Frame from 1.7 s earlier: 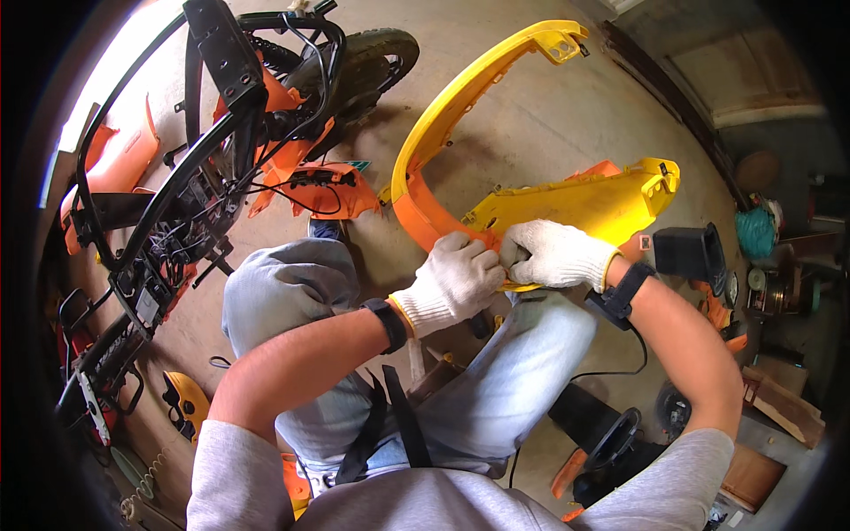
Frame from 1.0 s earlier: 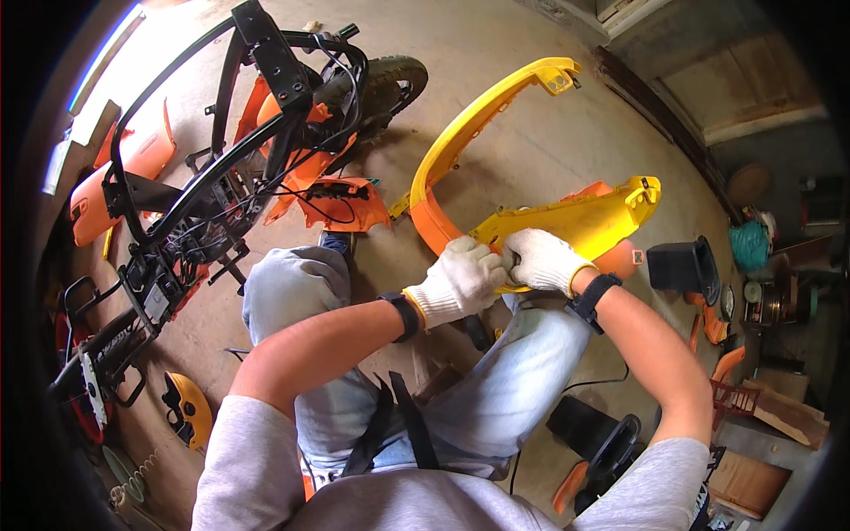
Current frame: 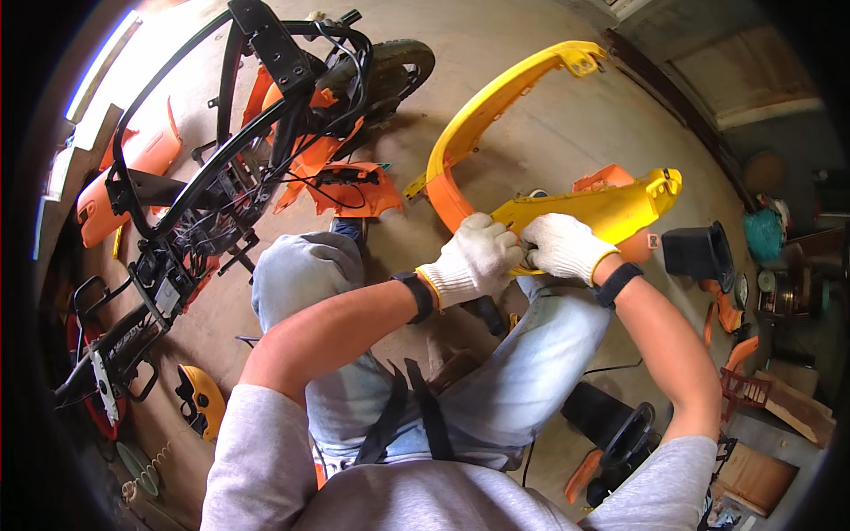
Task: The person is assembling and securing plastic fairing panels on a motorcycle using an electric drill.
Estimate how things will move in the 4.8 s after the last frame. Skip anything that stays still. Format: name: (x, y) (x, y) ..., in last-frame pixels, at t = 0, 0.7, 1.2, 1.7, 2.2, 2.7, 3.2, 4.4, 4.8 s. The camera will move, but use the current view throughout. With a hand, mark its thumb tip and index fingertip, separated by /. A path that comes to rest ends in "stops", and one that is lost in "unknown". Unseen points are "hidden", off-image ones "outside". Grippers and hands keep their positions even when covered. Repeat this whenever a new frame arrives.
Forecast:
yellow and orange fairing assembly: (521, 215) (474, 206) (458, 195) (459, 202) (462, 201) (460, 202) (512, 204) stops
left hand: (503, 272)/(503, 261) (495, 268)/(496, 251) (500, 263)/(495, 249) (506, 265)/(497, 249) (505, 269)/(499, 247) (503, 266)/(500, 249) (510, 262)/(505, 247) (518, 261)/(519, 247) (514, 263)/(516, 249)
right hand: (533, 255)/(530, 251) (513, 251)/(515, 239) (509, 241)/(511, 232) (519, 241)/(522, 234) (518, 248)/(522, 240) (513, 247)/(516, 238) (524, 243)/(528, 240) (538, 245)/(545, 240) (532, 244)/(540, 242)

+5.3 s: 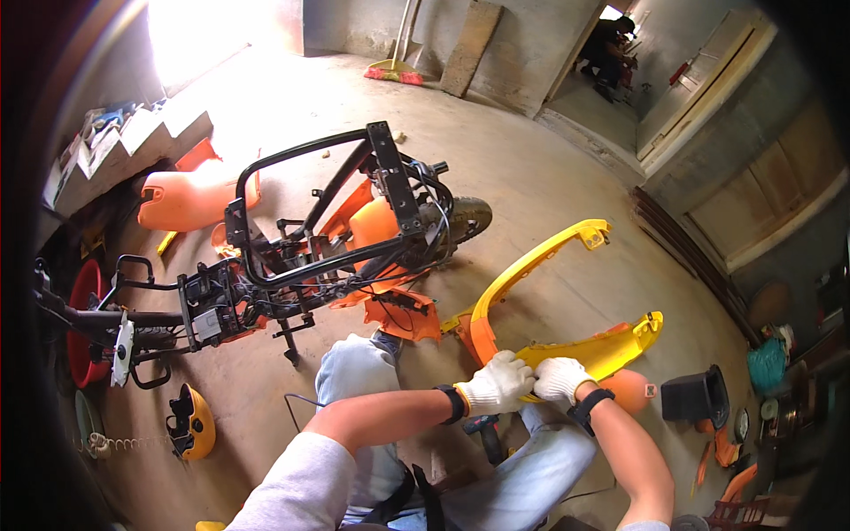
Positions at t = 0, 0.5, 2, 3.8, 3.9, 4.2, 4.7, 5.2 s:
yellow and orange fairing assembly: (531, 354) (534, 352) (550, 362) (539, 346) (541, 348) (539, 363) stops
blue cordless drill: (487, 435) (487, 435) (487, 435) (495, 421) (498, 423) (565, 444) (612, 454) (599, 445)
left hand: (519, 400)/(524, 387) (521, 398)/(523, 385) (528, 387)/(526, 382) (518, 376)/(517, 361) (518, 377)/(517, 363) (512, 393)/(513, 382) (512, 397)/(516, 385) (511, 396)/(508, 386)
right hand: (536, 385)/(542, 385) (542, 381)/(544, 379) (551, 391)/(545, 399) (512, 396)/(510, 400) (518, 397)/(515, 401) (574, 430)/(565, 423) (620, 464)/(588, 449) (589, 451)/(566, 439)

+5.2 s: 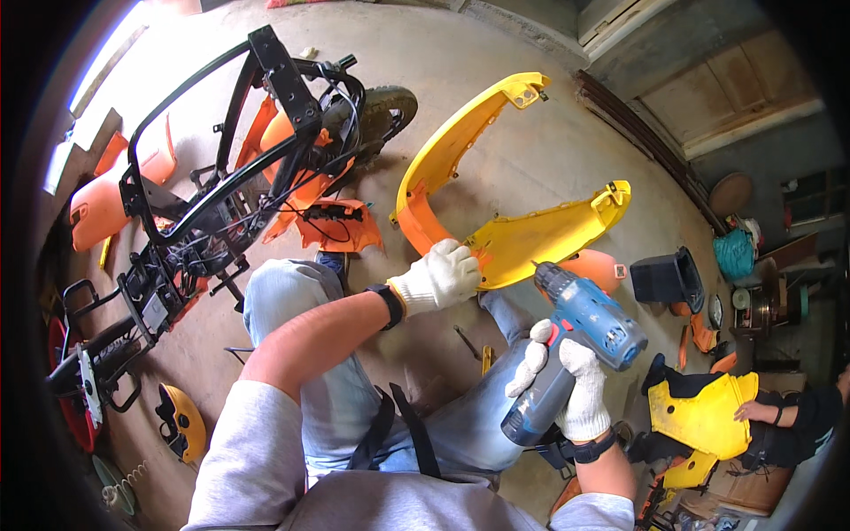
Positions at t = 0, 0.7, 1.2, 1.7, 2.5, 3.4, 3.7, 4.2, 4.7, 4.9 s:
yellow and orange fairing assembly: (494, 250) (481, 238) stops
blue cordless drill: (578, 339) (524, 281) (527, 284) stops
right hand: (569, 348)/(539, 335) (525, 267)/(508, 294) (528, 268)/(509, 292) (531, 270)/(513, 295) (532, 271)/(515, 297) (533, 268)/(516, 294) (538, 261)/(516, 291) stops

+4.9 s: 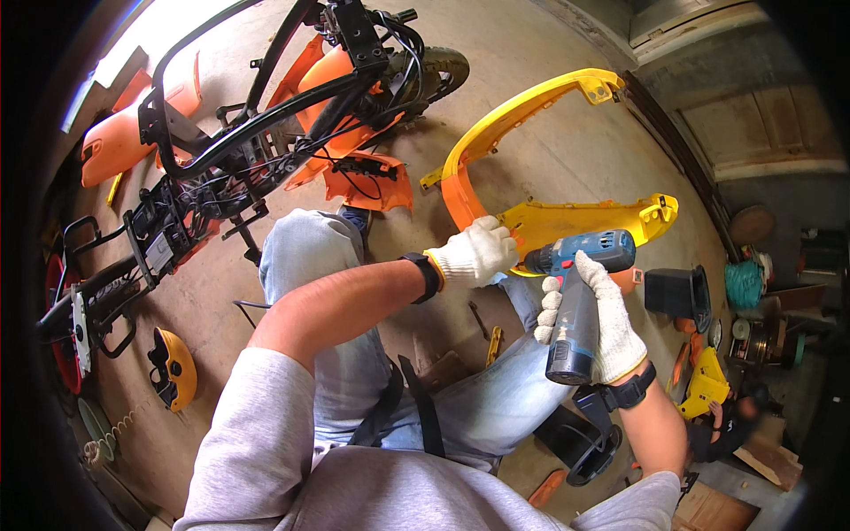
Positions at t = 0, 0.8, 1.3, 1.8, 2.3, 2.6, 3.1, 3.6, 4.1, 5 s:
yellow and orange fairing assembly: (523, 220) (522, 223) (520, 220) (525, 224) (478, 167) (496, 227) (507, 229) (513, 221) (518, 205) (521, 197)
blue cordless drill: (578, 279) (575, 281) (574, 280) (620, 359) (610, 436) (596, 431) (583, 428) (591, 433) (582, 441) (581, 436)
left hand: (498, 266)/(499, 261) (498, 267)/(498, 263) (496, 265)/(495, 261) (500, 262)/(496, 246) (518, 239)/(516, 224) (519, 234)/(515, 216) (540, 229)/(544, 205) (550, 216)/(563, 185) (553, 193)/(575, 162) (522, 178)/(553, 157)
right hand: (586, 254)/(555, 284) (580, 259)/(550, 288) (574, 264)/(549, 290) (627, 365)/(588, 356) (611, 449)/(582, 426) (596, 447)/(567, 426) (576, 438)/(554, 419) (586, 445)/(560, 422) (575, 452)/(554, 427) (573, 444)/(558, 421)

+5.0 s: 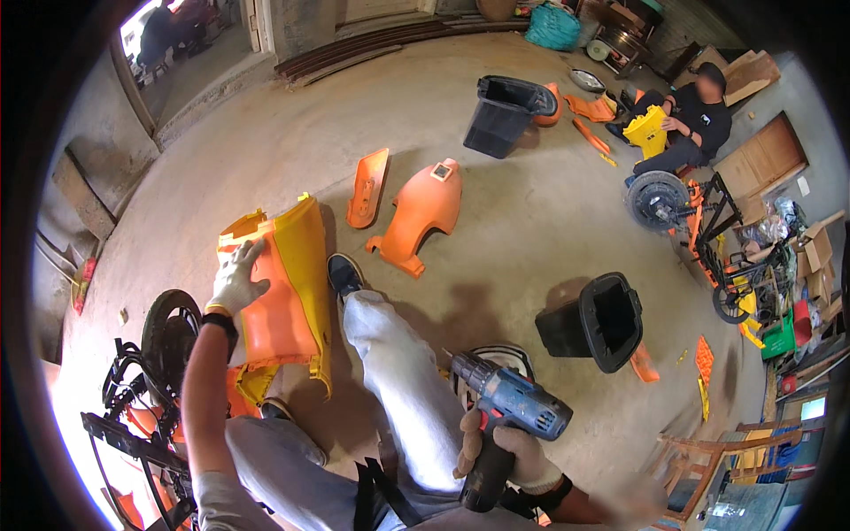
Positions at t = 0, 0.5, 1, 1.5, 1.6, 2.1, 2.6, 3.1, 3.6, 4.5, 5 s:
blue cordless drill: (507, 409) (489, 415) (485, 422) (503, 423) (503, 423) (597, 258) (415, 401) (312, 378) (332, 377) (375, 386) (368, 378)
left hand: (264, 285)/(258, 241) (215, 410)/(213, 398) (239, 433)/(229, 422) (220, 436)/(223, 444) (216, 440)/(219, 448) (213, 433)/(207, 423) (378, 485)/(357, 416) (354, 413)/(343, 371) (358, 402)/(351, 364) (379, 420)/(367, 372) (370, 413)/(357, 367)
right hand: (500, 433)/(468, 424) (500, 430)/(469, 430) (488, 443)/(459, 438) (492, 446)/(464, 438) (495, 444)/(468, 437) (573, 249)/(564, 244) (384, 429)/(392, 374) (410, 348)/(388, 344) (378, 283)/(375, 317) (382, 293)/(400, 317) (372, 293)/(387, 312)

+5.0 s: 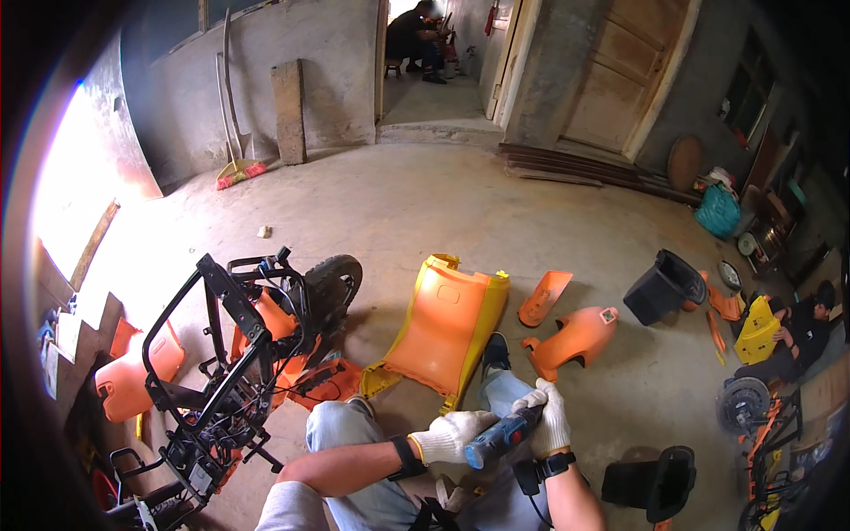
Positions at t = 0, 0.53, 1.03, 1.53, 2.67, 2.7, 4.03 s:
blue cordless drill: (502, 437) (501, 430) (484, 412) (502, 426) (486, 425) (485, 425) (481, 419)
left hand: (489, 461)/(498, 425) (499, 452)/(497, 433) (494, 438)/(501, 424) (504, 457)/(513, 441) (495, 455)/(500, 439) (496, 454)/(501, 439) (494, 448)/(490, 433)
right hand: (542, 380)/(547, 398) (545, 378)/(549, 398) (582, 379)/(565, 376) (598, 403)/(583, 398) (550, 516)/(549, 518) (552, 515)/(550, 517) (536, 530)/outside

